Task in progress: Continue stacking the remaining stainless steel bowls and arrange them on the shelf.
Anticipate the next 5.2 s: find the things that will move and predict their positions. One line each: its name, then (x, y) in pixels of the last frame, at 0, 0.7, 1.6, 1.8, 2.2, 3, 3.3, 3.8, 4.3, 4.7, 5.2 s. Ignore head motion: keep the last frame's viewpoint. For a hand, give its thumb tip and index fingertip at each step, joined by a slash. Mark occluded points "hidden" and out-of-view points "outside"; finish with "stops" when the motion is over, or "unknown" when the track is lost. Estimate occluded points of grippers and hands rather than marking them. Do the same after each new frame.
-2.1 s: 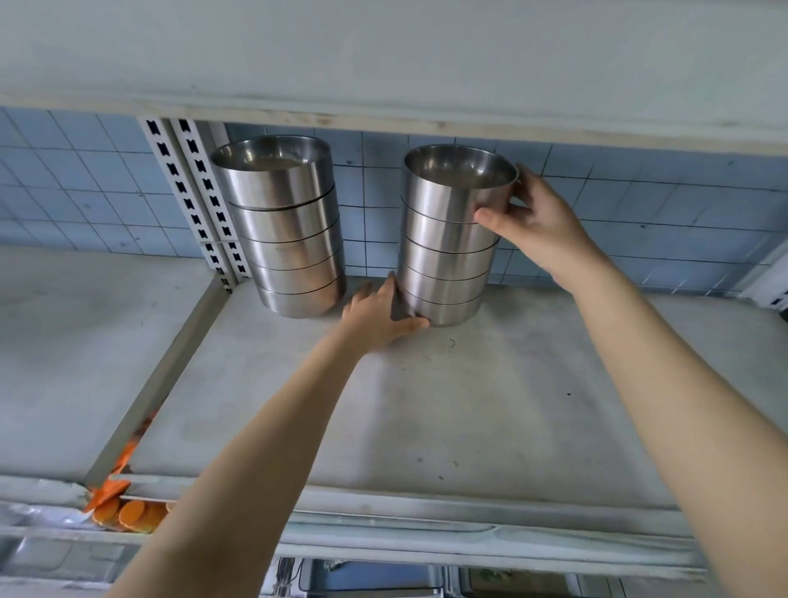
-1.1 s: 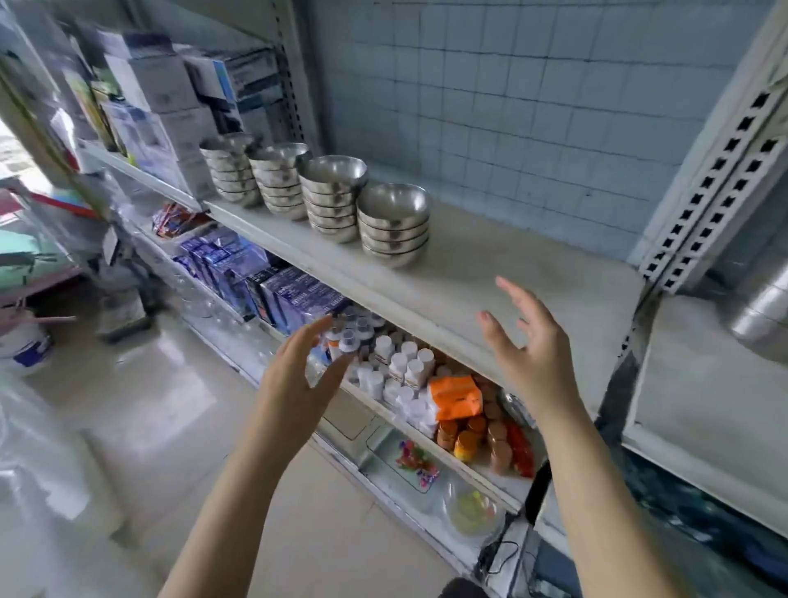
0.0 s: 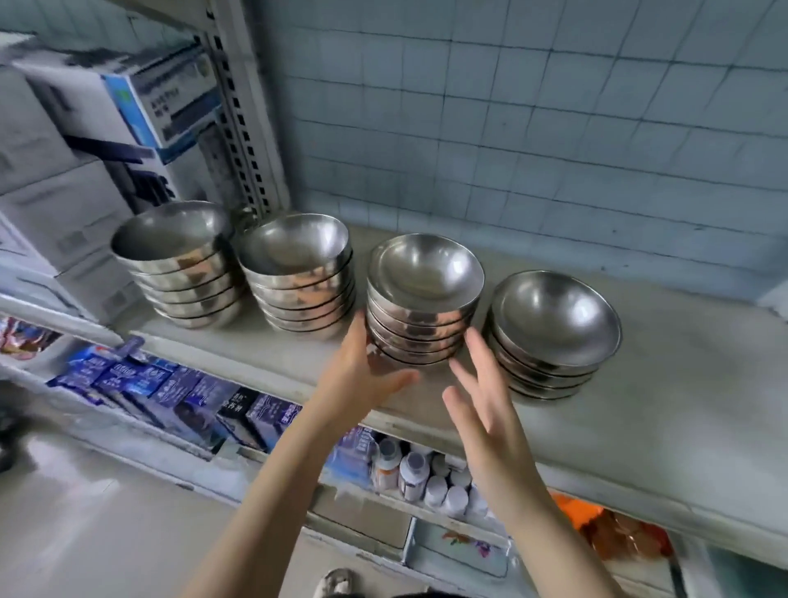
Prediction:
stack of five steel bowls: (422, 298) (411, 332) (490, 392) (653, 532) outside hidden outside outside outside outside outside
left hand: (423, 378)/(377, 318) (370, 398)/(374, 320) (416, 497)/(435, 363) outside/(565, 468) outside outside unknown
right hand: (450, 391)/(470, 325) (384, 345)/(462, 292) (463, 479)/(596, 363) outside unknown

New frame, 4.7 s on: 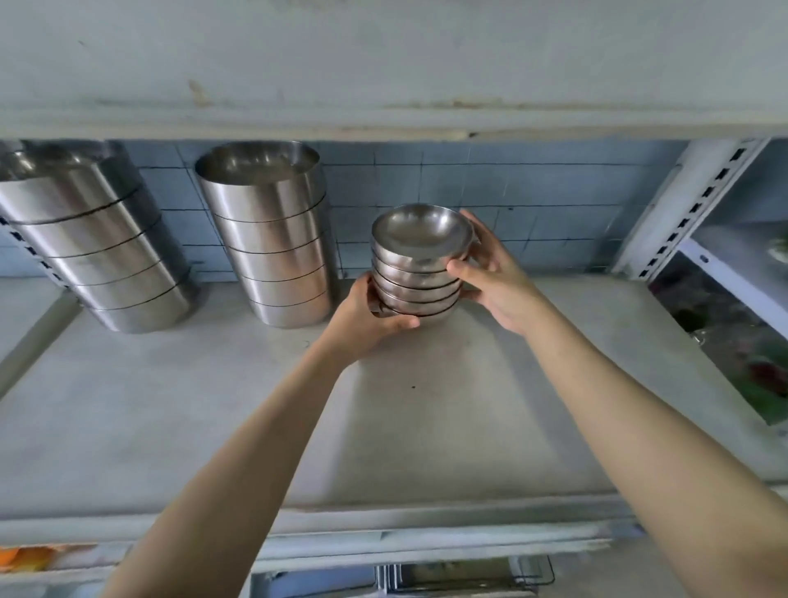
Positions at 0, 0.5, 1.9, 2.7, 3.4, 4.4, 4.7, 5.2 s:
left hand: (422, 323)/(383, 279) (422, 315)/(379, 274) outside outside outside outside outside outside
right hand: (442, 270)/(456, 217) (445, 259)/(451, 213) outside outside outside outside outside outside

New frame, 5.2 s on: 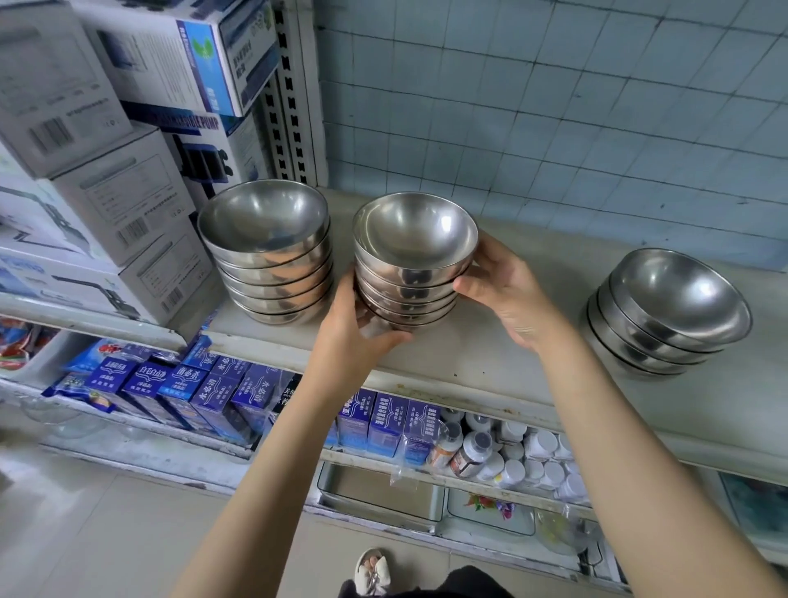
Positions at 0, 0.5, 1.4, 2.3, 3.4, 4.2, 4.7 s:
stack of five steel bowls: (412, 259) (557, 288) outside outside outside outside outside
left hand: (407, 338)/(367, 272) (530, 392)/(486, 284) outside outside outside outside outside
right hand: (443, 283)/(447, 235) (652, 329)/(631, 256) outside outside outside outside outside

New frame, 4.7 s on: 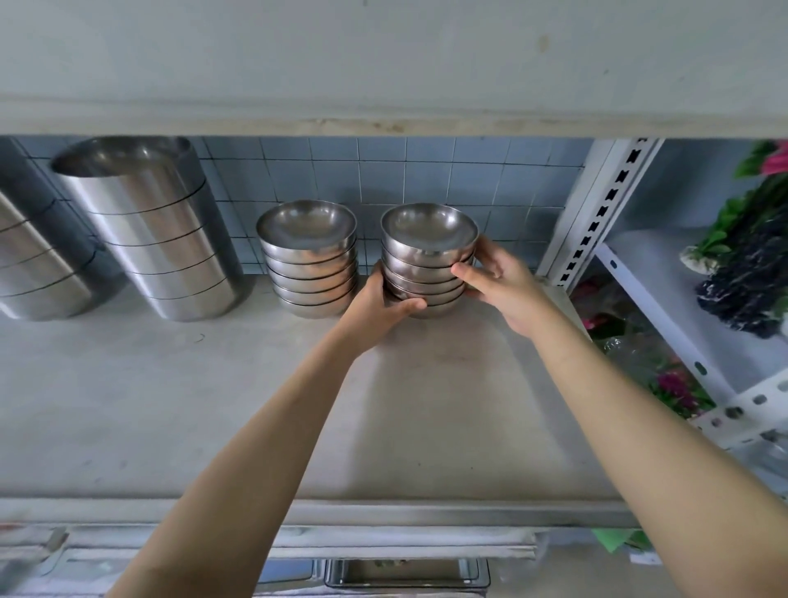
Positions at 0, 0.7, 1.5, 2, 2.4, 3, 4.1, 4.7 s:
left hand: (429, 304)/(402, 270) (426, 274)/(395, 235) (427, 274)/(394, 240) (418, 281)/(386, 241) (392, 326)/(377, 292) outside outside outside
right hand: (449, 269)/(452, 238) (451, 254)/(458, 212) (459, 254)/(461, 212) (457, 257)/(458, 216) (466, 321)/(477, 284) outside outside outside

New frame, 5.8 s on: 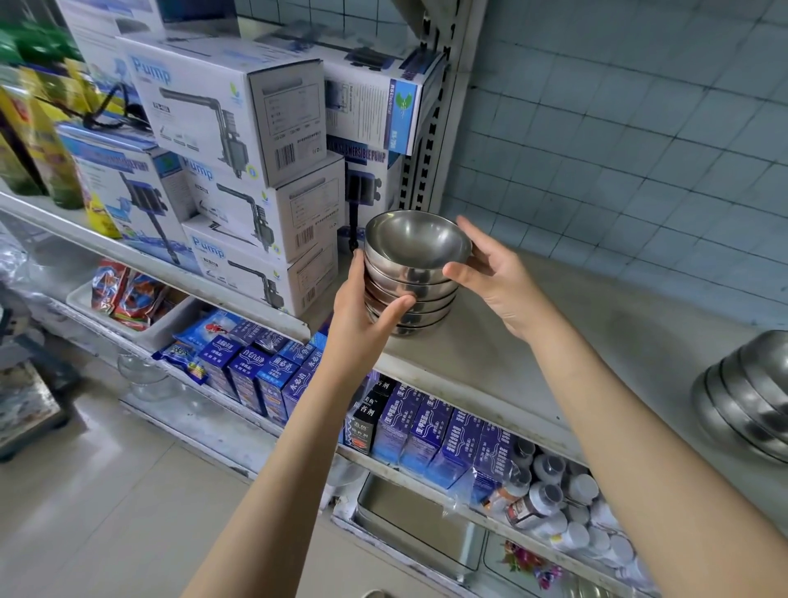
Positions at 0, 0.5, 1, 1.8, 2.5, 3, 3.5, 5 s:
stack of five steel bowls: (414, 271) (414, 270) (454, 288) outside hidden hidden hidden outside
left hand: (411, 293)/(366, 243) (406, 334)/(368, 270) (439, 359)/(417, 293) outside outside unknown
right hand: (440, 272)/(453, 223) (446, 280)/(443, 247) (495, 312)/(495, 264) unknown

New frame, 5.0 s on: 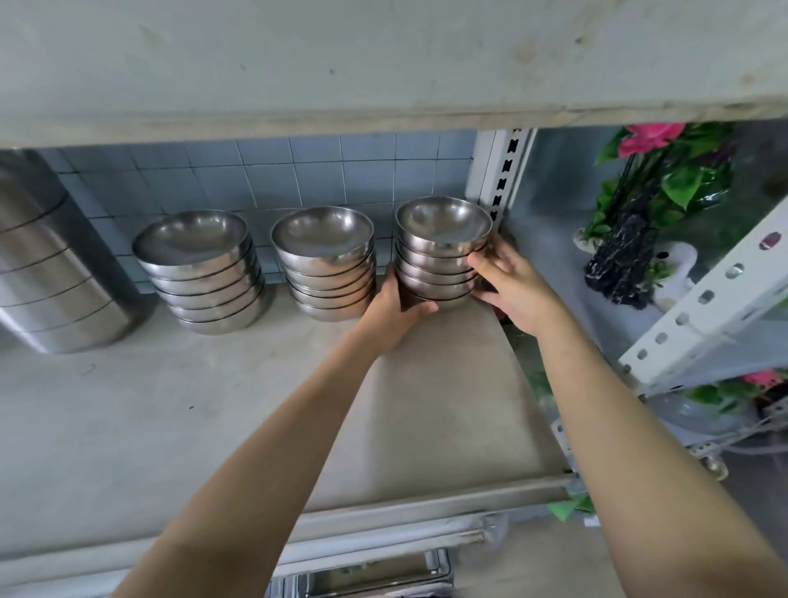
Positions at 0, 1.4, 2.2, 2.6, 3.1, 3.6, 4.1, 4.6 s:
stack of five steel bowls: (440, 250) (443, 254) (414, 310) hidden hidden hidden hidden hidden
left hand: (438, 305)/(404, 264) (438, 274)/(401, 240) outside/(47, 519) unknown
right hand: (465, 257)/(465, 236) (464, 257)/(473, 212) (283, 472)/(289, 407) outside outside outside outside outside

